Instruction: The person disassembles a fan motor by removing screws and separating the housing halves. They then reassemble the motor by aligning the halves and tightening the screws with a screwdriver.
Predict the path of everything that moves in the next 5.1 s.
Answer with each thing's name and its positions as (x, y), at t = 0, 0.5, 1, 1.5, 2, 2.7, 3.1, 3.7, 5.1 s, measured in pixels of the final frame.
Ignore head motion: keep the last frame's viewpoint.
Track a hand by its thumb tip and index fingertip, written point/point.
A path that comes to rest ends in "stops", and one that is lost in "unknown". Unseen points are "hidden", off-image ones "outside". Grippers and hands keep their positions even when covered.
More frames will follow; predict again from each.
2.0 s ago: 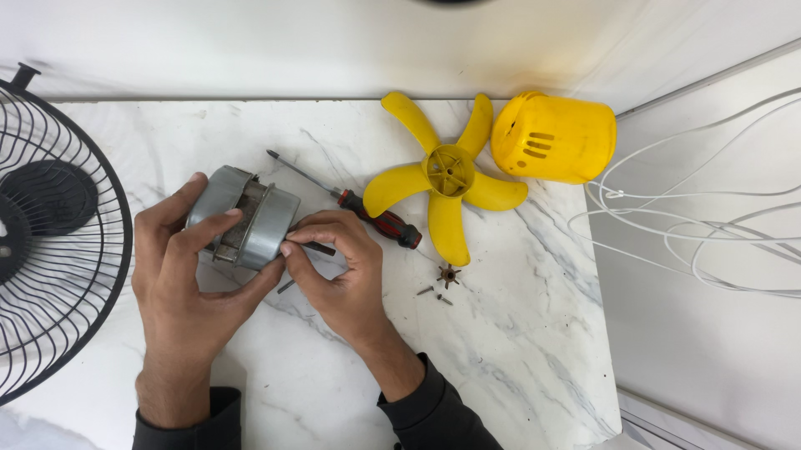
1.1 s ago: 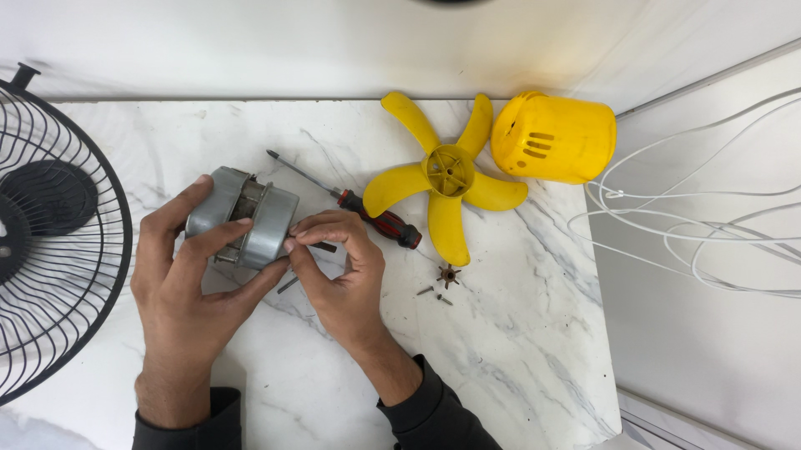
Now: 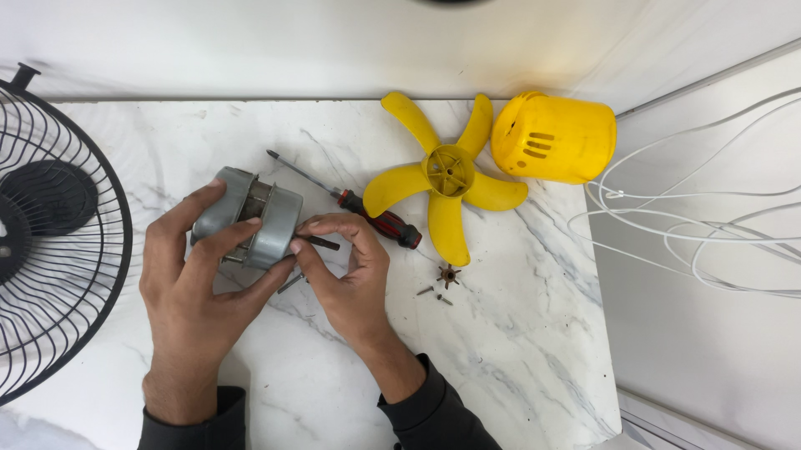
left hand: (292, 259)/(251, 224) (292, 257)/(256, 221) (296, 258)/(258, 225) (292, 257)/(256, 223) (294, 258)/(254, 225) (293, 251)/(230, 205) (288, 255)/(237, 207) (288, 251)/(240, 207) (276, 247)/(243, 208)
right hand: (296, 247)/(310, 232) (308, 236)/(313, 221) (297, 241)/(313, 222) (301, 240)/(310, 225) (297, 246)/(309, 235) (296, 244)/(310, 227) (300, 244)/(309, 226) (295, 244)/(309, 228) (323, 228)/(327, 223)

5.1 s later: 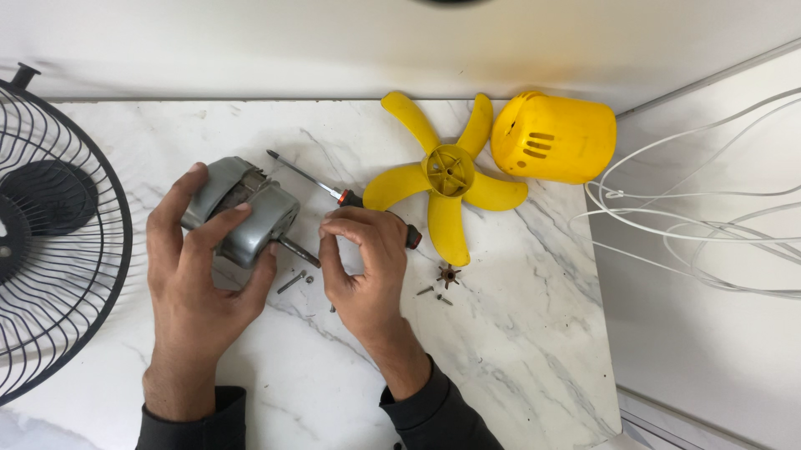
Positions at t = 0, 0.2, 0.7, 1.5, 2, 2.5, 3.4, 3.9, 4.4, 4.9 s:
grey metal fan motor: (240, 211) (232, 207) (231, 211) (221, 204) (215, 201) stops
red and black screwdriver: (345, 199) (345, 199) (344, 199) (334, 198) (337, 188) (362, 168) (369, 198) stops
left hand: (275, 249)/(242, 210) (260, 240)/(243, 213) (271, 242)/(255, 222) (261, 231)/(265, 228) (256, 223)/(255, 218) (259, 215)/(247, 204) (258, 216)/(239, 211) (256, 216)/(239, 204) stops
right hand: (322, 229)/(326, 225) (336, 226)/(341, 210) (343, 226)/(355, 204) (347, 231)/(350, 203) (362, 237)/(378, 205) (409, 227)/(427, 178) (431, 198)/(431, 167) stops

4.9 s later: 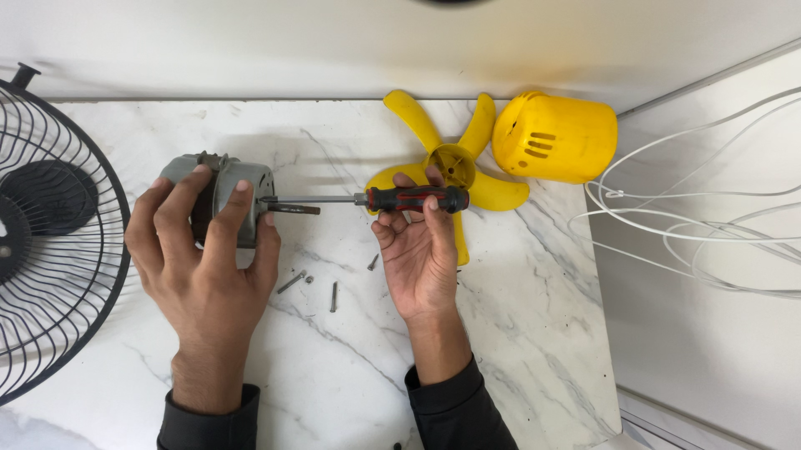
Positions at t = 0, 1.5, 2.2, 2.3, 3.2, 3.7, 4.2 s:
left hand: (263, 212)/(245, 200) (273, 214)/(260, 196) (272, 215)/(271, 221) (272, 220)/(271, 218) (270, 223)/(276, 216) (271, 224)/(277, 217) (268, 229)/(277, 216)
right hand: (433, 200)/(428, 168) (440, 200)/(424, 171) (453, 191)/(429, 167) (454, 193)/(430, 170) (458, 194)/(430, 171) (456, 193)/(430, 169) (452, 197)/(430, 173)

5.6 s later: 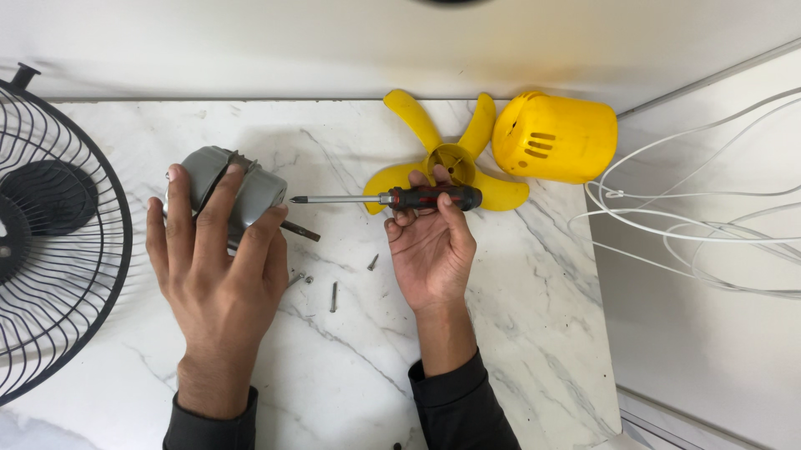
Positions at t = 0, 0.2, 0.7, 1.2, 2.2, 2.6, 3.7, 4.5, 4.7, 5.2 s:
red and black screwdriver: (387, 199) (389, 202) (388, 215) (382, 214) (392, 218) (391, 213) (380, 211) (384, 218) stops
right hand: (446, 198)/(438, 171) (434, 206)/(440, 175) (435, 211)/(439, 185) (433, 212)/(435, 186) (449, 208)/(443, 185) (446, 206)/(441, 183) (459, 205)/(429, 191) (458, 205)/(434, 190) (455, 206)/(433, 191) (470, 204)/(426, 200)

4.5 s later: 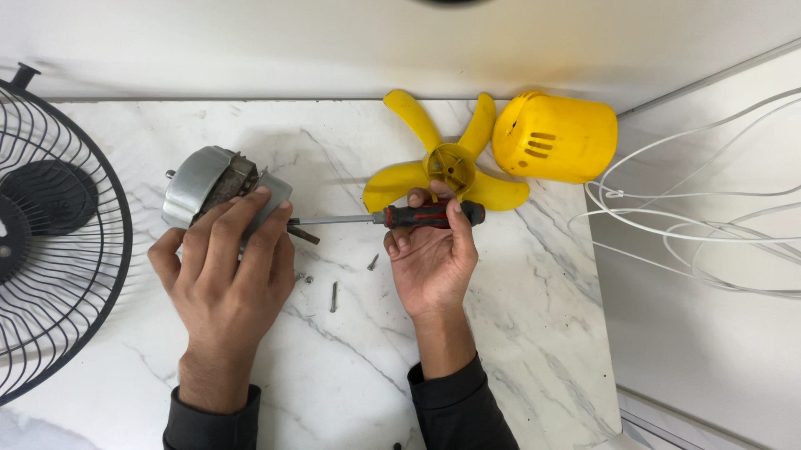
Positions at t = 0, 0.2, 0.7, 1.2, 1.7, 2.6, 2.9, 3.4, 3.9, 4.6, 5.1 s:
red and black screwdriver: (384, 217) (382, 216) (383, 220) (385, 223) (386, 208) (383, 213) (383, 218) (380, 208) (384, 214) (375, 206) (384, 198)
right hand: (458, 205)/(434, 189) (455, 206)/(433, 190) (471, 203)/(427, 199) (436, 214)/(435, 187) (449, 220)/(441, 195) (465, 207)/(443, 174) (466, 206)/(429, 173) (456, 204)/(431, 183) (462, 204)/(433, 191) (440, 208)/(427, 185) (457, 201)/(433, 188)

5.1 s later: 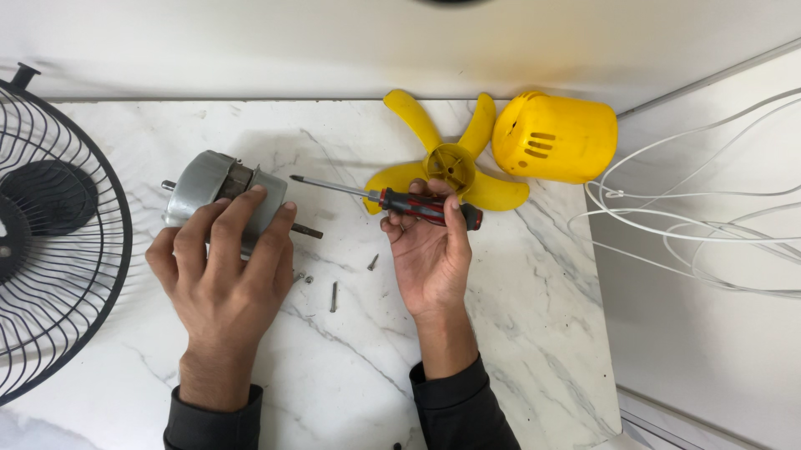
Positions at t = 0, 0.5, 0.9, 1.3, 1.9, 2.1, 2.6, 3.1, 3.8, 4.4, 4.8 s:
grey metal fan motor: (225, 201) (228, 200) (231, 205) (254, 217) (281, 241) (300, 253) (311, 259) (312, 259) (309, 259) (308, 260) (291, 276)
red and black screwdriver: (383, 198) (353, 190) (332, 193) (329, 196) (319, 184) stops
left hand: (278, 224)/(284, 220) (275, 222)/(271, 203) (280, 221)/(221, 174) (295, 230)/(234, 198) (269, 235)/(239, 203) (290, 245)/(265, 211) (289, 246)/(272, 211) (297, 237)/(284, 231) (292, 235)/(288, 225) (287, 236)/(285, 228) (267, 243)/(261, 238)
right hand: (456, 201)/(432, 188) (369, 224)/(389, 202) (347, 231)/(356, 214) (344, 232)/(349, 215) (304, 290)/(323, 211) (276, 305)/(320, 210) (282, 302)/(328, 222) (290, 286)/(327, 221) (281, 290)/(323, 220) (281, 291)/(321, 223) (266, 313)/(303, 236)

